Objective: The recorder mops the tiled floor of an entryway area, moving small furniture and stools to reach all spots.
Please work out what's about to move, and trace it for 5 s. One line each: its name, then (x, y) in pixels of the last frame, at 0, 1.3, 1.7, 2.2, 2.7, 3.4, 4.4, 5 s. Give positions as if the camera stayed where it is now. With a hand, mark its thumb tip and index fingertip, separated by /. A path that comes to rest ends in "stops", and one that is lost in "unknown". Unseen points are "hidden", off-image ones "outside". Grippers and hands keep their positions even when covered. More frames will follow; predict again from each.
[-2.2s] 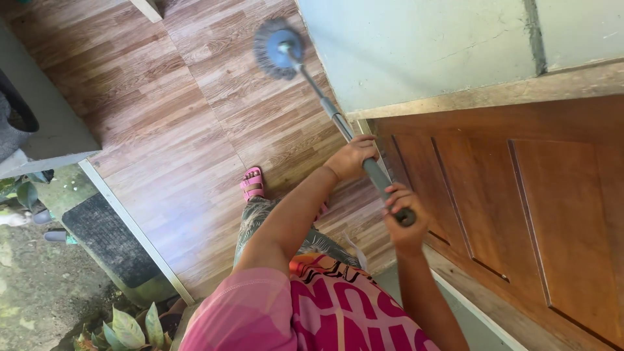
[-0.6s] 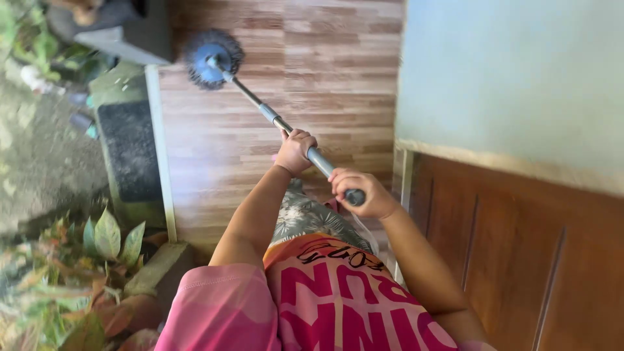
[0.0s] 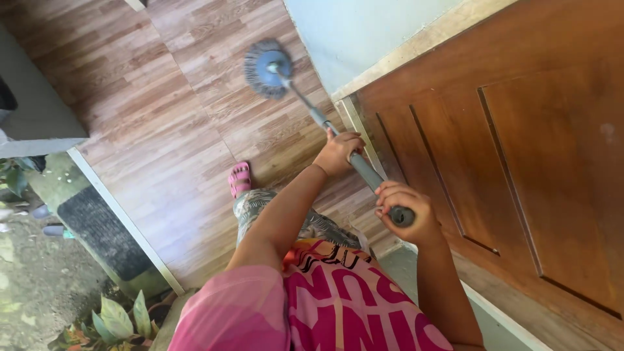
spin mop with round blue head and grey handle: (318, 117) (111, 210) (219, 167) (309, 147) (210, 176) (177, 207) (281, 165) (110, 234)
left hand: (364, 156)/(361, 150) (189, 199)/(181, 204) (280, 183)/(273, 183) (333, 182)/(328, 180) (268, 202)/(263, 198) (238, 212)/(234, 208) (318, 195)/(313, 194) (184, 224)/(179, 226)
right hand: (376, 211)/(388, 211) (193, 261)/(188, 260) (295, 241)/(298, 239) (323, 248)/(326, 246) (276, 268)/(275, 262) (256, 255)/(254, 254) (323, 257)/(327, 255) (182, 288)/(174, 289)

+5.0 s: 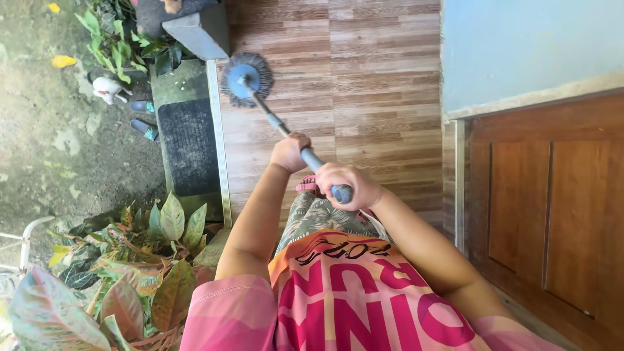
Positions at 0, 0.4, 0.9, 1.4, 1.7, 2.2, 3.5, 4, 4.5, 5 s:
spin mop with round blue head and grey handle: (275, 121) (291, 123) (440, 134) (467, 139) (392, 117) (245, 114) (264, 131) (297, 138) (252, 135) (249, 134)
left hand: (313, 150)/(308, 150) (330, 156)/(329, 153) (441, 189)/(445, 185) (452, 191)/(447, 186) (402, 168)/(396, 164) (290, 142)/(285, 143) (311, 153)/(305, 156) (350, 156)/(338, 157) (301, 149)/(277, 152) (318, 157)/(289, 154)
right hand: (328, 197)/(328, 193) (362, 201)/(365, 195) (481, 250)/(492, 249) (468, 239)/(476, 237) (420, 220)/(426, 215) (305, 188)/(305, 184) (313, 185)/(308, 166) (365, 181)/(353, 164) (309, 173)/(302, 155) (315, 173)/(308, 160)

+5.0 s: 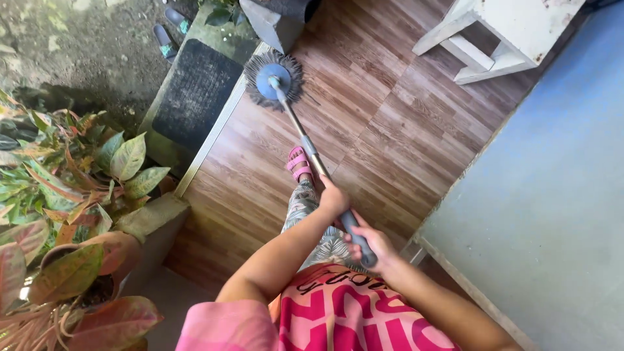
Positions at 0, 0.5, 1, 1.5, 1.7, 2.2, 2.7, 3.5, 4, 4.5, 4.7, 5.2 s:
spin mop with round blue head and grey handle: (308, 145) (297, 128) (319, 169) (295, 136) (308, 158) (277, 145) (307, 164) (298, 157) (265, 138) (244, 202) (236, 216) (284, 157)
left hand: (347, 200)/(324, 180) (333, 178)/(315, 162) (359, 218)/(328, 198) (335, 175)/(304, 163) (352, 199)/(320, 186) (316, 186)/(286, 169) (351, 211)/(319, 188) (338, 204)/(308, 182) (297, 186)/(275, 160) (293, 226)/(259, 216) (286, 228)/(252, 224) (339, 183)/(303, 170)
right hand: (353, 230)/(349, 210) (339, 200)/(330, 196) (366, 260)/(362, 234) (340, 214)/(342, 190) (362, 243)/(361, 218) (319, 222)/(319, 201) (360, 246)/(357, 225) (343, 239)/(341, 217) (300, 216)/(301, 199) (301, 259)/(300, 236) (295, 261)/(291, 240) (353, 218)/(347, 198)

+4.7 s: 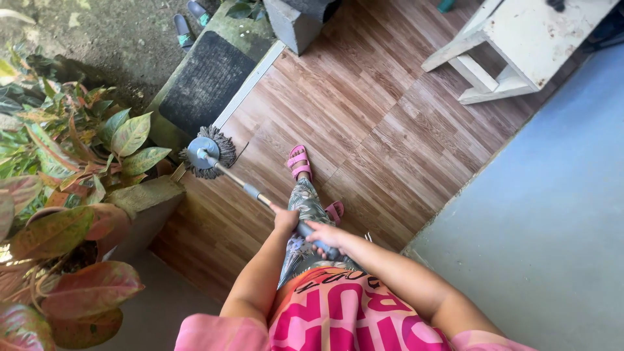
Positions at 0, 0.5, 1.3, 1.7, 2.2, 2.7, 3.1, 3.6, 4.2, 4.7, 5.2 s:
spin mop with round blue head and grey handle: (252, 191) (309, 138) (279, 170) (231, 201) (284, 162) (386, 148) (439, 164) (500, 205) (540, 150) (519, 162) (464, 230)
left hand: (298, 211)/(264, 203) (357, 171)/(323, 155) (325, 204)/(293, 193) (282, 211)/(251, 213) (332, 191)/(297, 177) (404, 198)/(379, 167) (444, 218)/(422, 183) (476, 252)/(469, 214) (397, 199)/(390, 187) (403, 190)/(397, 179) (415, 231)/(411, 224)
right hand: (307, 241)/(303, 222) (372, 202)/(366, 185) (341, 249)/(330, 214) (300, 245)/(286, 219) (348, 226)/(341, 205) (405, 238)/(406, 218) (449, 255)/(448, 238) (481, 287)/(481, 270) (510, 194)/(510, 185) (476, 223)/(495, 214) (420, 290)/(436, 282)

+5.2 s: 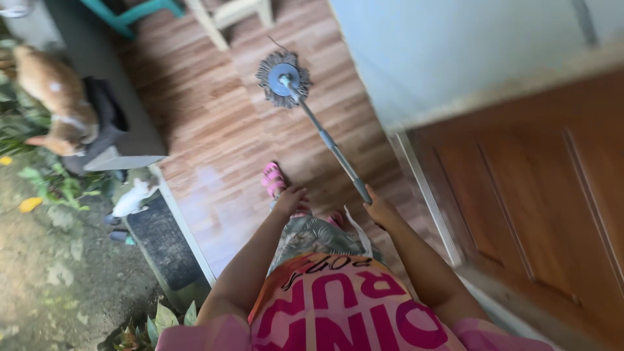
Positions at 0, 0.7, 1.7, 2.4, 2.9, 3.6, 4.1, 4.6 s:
spin mop with round blue head and grey handle: (328, 140) (362, 174) outside (364, 108) (372, 149) (330, 144) (259, 151) (236, 174)
left hand: (305, 190)/(304, 186) (337, 207)/(337, 203) (310, 165)/(308, 165) (338, 174)/(336, 169) (386, 187)/(393, 173) (347, 180)/(348, 176) (297, 171)/(289, 167) (281, 181)/(273, 181)
right hand: (365, 205)/(368, 184) (384, 247)/(388, 230) (374, 70)/(373, 53) (388, 186)/(386, 165) (411, 242)/(411, 227) (368, 233)/(367, 226) (323, 221)/(320, 218) (326, 228)/(318, 214)

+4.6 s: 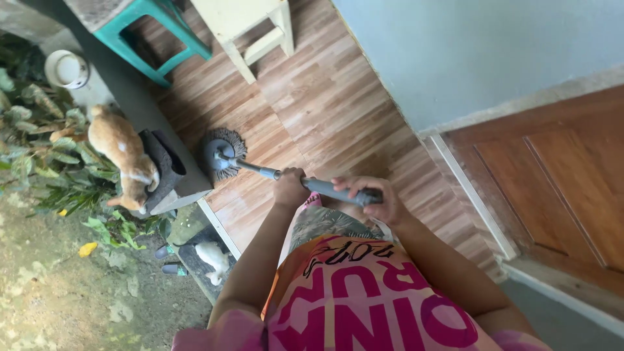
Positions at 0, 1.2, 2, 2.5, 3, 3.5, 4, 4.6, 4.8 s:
spin mop with round blue head and grey handle: (267, 173) (343, 118) (294, 168) (396, 151) (380, 151) (292, 179) (286, 182) (360, 125) (419, 104)
left hand: (311, 179)/(303, 180) (369, 162)/(367, 159) (336, 182)/(331, 182) (430, 184)/(426, 182) (401, 190)/(397, 185) (337, 190)/(332, 191) (335, 170)/(332, 173) (409, 106)/(400, 102) (486, 82)/(461, 79)
right hand: (357, 215)/(348, 202) (371, 228)/(378, 225) (380, 223)/(388, 222) (485, 248)/(492, 252) (411, 258)/(421, 256) (372, 257)/(380, 252) (393, 190)/(387, 178) (447, 83)/(456, 62) (535, 33)/(554, 10)

